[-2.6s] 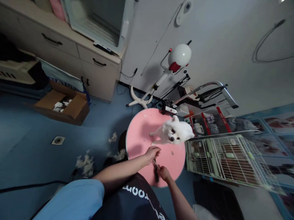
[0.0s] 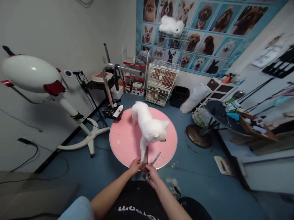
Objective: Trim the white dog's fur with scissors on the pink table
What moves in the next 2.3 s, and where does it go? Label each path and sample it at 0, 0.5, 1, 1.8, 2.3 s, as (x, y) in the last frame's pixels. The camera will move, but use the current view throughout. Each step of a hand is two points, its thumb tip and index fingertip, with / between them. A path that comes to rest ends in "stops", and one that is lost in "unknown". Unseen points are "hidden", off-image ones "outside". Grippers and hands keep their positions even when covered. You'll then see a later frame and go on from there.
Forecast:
white fluffy dog: (147, 124) (149, 126) (150, 125) (152, 117) (158, 118)
silver grooming scissors: (153, 163) (139, 180) (157, 174) (187, 164) (152, 144)
metal grooming comb: (147, 155) (140, 164) (147, 161) (159, 157) (159, 157)
left hand: (146, 162)/(142, 163) (148, 164)/(143, 164) (146, 164)/(143, 163) (171, 157)/(170, 156) (177, 149)/(177, 150)
right hand: (145, 166)/(146, 169) (149, 173)/(146, 172) unknown

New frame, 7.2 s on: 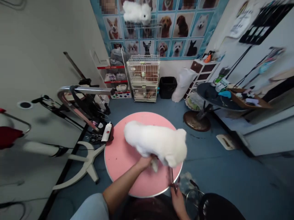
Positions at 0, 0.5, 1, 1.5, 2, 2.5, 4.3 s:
white fluffy dog: hidden (136, 104) (138, 103) (136, 103) (140, 105) (143, 108) (148, 111)
silver grooming scissors: (174, 183) (149, 163) (143, 163) (142, 165) (134, 156) (127, 149) (128, 150)
metal grooming comb: (170, 175) (145, 157) (139, 158) (147, 159) (144, 154) stops
right hand: (171, 185)/(169, 184) (140, 165)/(142, 166) (135, 168)/(135, 166) (139, 171)/(140, 174) unknown

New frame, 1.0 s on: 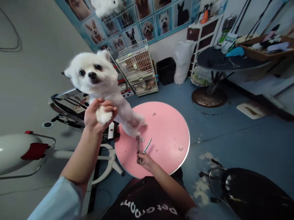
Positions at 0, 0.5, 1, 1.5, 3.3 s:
white fluffy dog: (106, 92) (104, 93) (109, 94) (111, 95) (111, 96)
silver grooming scissors: (145, 150) (147, 152) (139, 146) (131, 141) (127, 141)
metal grooming comb: (138, 146) (150, 146) (146, 142) stops
left hand: (96, 96)/(100, 101) (92, 100)/(94, 107) (93, 101)/(95, 106) (96, 101)/(98, 105) (90, 124)/(94, 123)
right hand: (138, 155)/(139, 154) (145, 158)/(147, 160) unknown

